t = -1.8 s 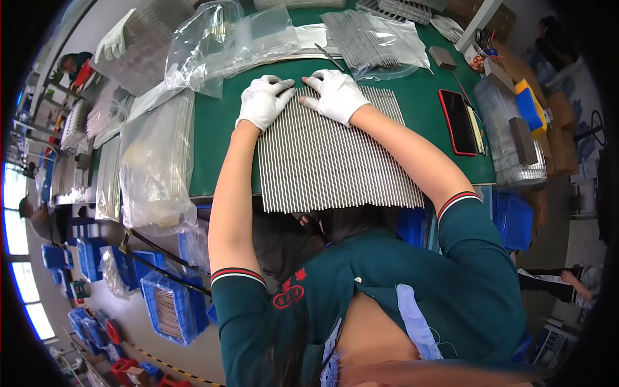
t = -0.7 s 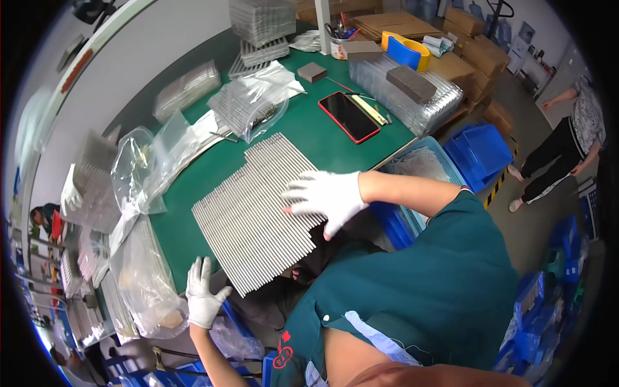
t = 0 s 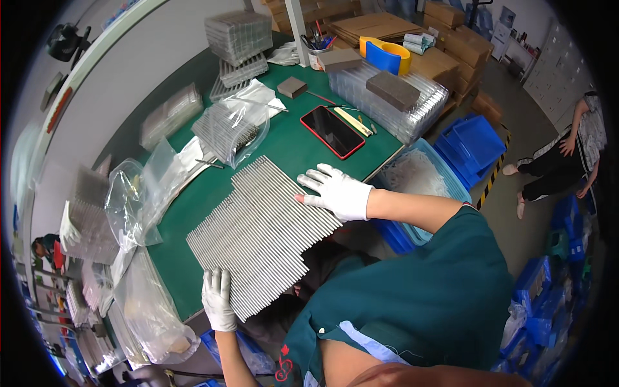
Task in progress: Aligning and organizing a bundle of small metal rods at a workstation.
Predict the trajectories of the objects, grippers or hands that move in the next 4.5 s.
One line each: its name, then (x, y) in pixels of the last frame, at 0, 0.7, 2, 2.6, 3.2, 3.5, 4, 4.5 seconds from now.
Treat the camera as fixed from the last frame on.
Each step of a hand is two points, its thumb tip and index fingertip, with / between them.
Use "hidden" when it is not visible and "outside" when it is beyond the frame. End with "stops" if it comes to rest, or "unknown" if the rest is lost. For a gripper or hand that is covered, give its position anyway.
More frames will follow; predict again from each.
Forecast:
bundle of thin metal rods: (261, 235) (264, 226) (189, 220) (189, 219) (193, 221) (194, 221) (187, 222) (192, 220)
left hand: (225, 291)/(226, 271) (287, 246)/(292, 231) (180, 200)/(154, 198) (179, 195)/(154, 181) (192, 202)/(183, 203) (196, 216)/(169, 187) (203, 198)/(175, 186) (222, 213)/(195, 202)
right hand: (331, 207)/(296, 196) (288, 234)/(260, 222) (207, 251)/(185, 217) (200, 247)/(185, 222) (214, 255)/(193, 231) (212, 254)/(198, 234) (163, 248)/(130, 184) (169, 244)/(154, 216)

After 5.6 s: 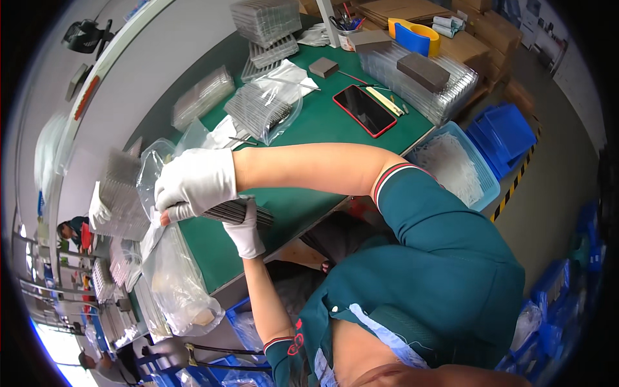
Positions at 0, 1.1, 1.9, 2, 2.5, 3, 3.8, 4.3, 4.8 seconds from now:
bundle of thin metal rods: (215, 207) (219, 198) (227, 191) stops
small metal pin tool: (405, 108) hidden (302, 126) (273, 132) (155, 162) (162, 176) (158, 173) (165, 178) (165, 183)
left hand: (252, 200)/(241, 196) (221, 179)/(209, 177) (234, 173)/(217, 169) (233, 173)/(216, 169) (235, 176)/(226, 173) (237, 177)/(222, 171) stops
right hand: (169, 223)/(168, 213) (410, 105)/(416, 109) (319, 128)/(322, 116) (292, 132)/(289, 122) (163, 150)/(163, 142) (162, 171)/(165, 159) (154, 167)/(161, 157) (157, 171)/(166, 158) (160, 174)/(165, 163)

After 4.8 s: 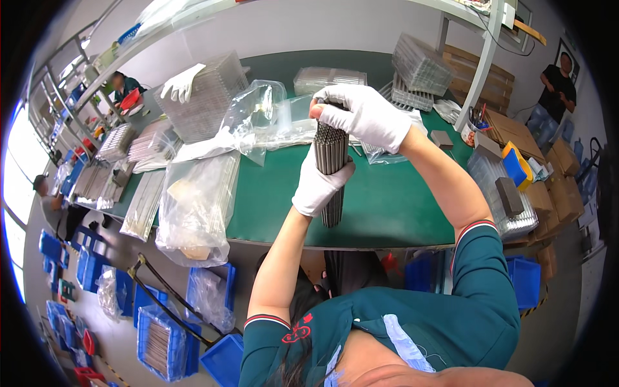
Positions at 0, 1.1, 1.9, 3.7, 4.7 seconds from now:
small metal pin tool: (318, 122) (319, 129) (324, 118) stops
right hand: (315, 110)/(317, 106) (317, 121)/(320, 119) (319, 112)/(322, 110) (326, 105)/(332, 105) (324, 110)/(325, 108)

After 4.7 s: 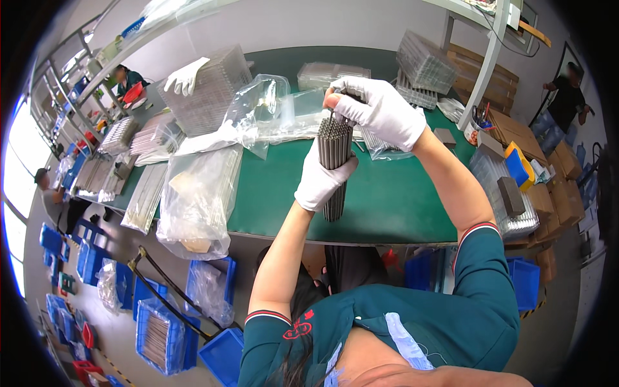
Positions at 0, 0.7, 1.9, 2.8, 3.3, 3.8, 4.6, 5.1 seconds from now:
bundle of thin metal rods: (335, 167) (336, 168) (334, 168) (335, 168) (334, 168) (333, 167) (328, 171) (352, 228)
small metal pin tool: (332, 114) (331, 120) (341, 122) (344, 113) (345, 110) (389, 168) (384, 164) (384, 164)
left hand: (356, 162)/(343, 143) (357, 161)/(345, 142) (355, 160)/(347, 148) (355, 162)/(344, 147) (354, 162)/(344, 148) (353, 162)/(342, 146) (347, 163)/(340, 154) (365, 242)/(376, 224)
right hand: (328, 103)/(329, 102) (327, 112)/(328, 113) (336, 115)/(336, 116) (341, 104)/(344, 107) (344, 97)/(347, 102) (389, 169)/(387, 165) (366, 185)/(337, 217) (329, 177)/(318, 184)

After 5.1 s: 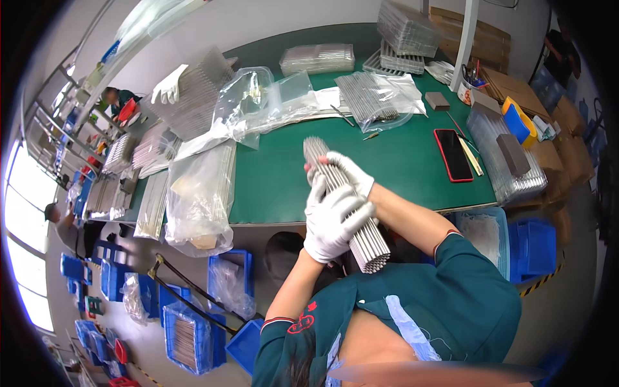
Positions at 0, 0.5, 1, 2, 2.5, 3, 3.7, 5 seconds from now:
bundle of thin metal rods: (346, 205) (313, 145) (317, 146) (315, 150) (319, 151) stops
small metal pin tool: (370, 136) (370, 136) (370, 136) (370, 135) (355, 98) (289, 97) (284, 105) (285, 102)
left hand: (361, 218)/(367, 198) (328, 142)/(282, 104) (333, 120)/(314, 105) (333, 132)/(319, 122) (339, 134)/(323, 120) (337, 132)/(320, 118) (339, 136)/(323, 120) (339, 137)/(324, 120)
right hand: (317, 157)/(308, 166) (296, 154)/(296, 116) (311, 182)/(311, 156) (376, 133)/(377, 130) (354, 102)/(354, 96) (291, 88)/(294, 90) (285, 94)/(286, 88) (287, 90)/(291, 89)

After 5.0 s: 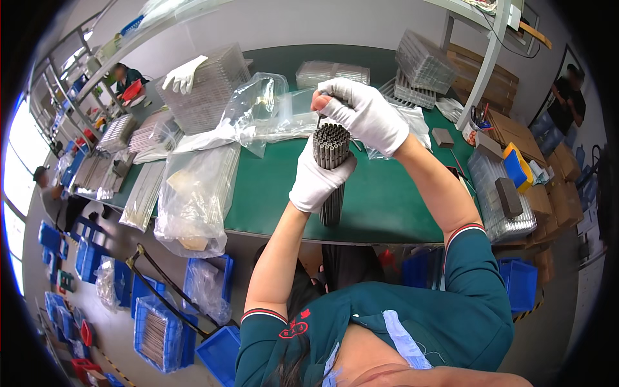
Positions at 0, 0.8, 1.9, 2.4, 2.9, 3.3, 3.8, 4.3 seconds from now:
small metal pin tool: (319, 118) (318, 122) (322, 123) (322, 119) (327, 117) (331, 118) stops
right hand: (315, 105)/(318, 105) (315, 113)/(316, 111) (318, 116)/(321, 115) (319, 110)/(322, 108) (323, 106)/(325, 104) (326, 108)/(329, 105) (330, 105)/(329, 100) (335, 103)/(335, 103)

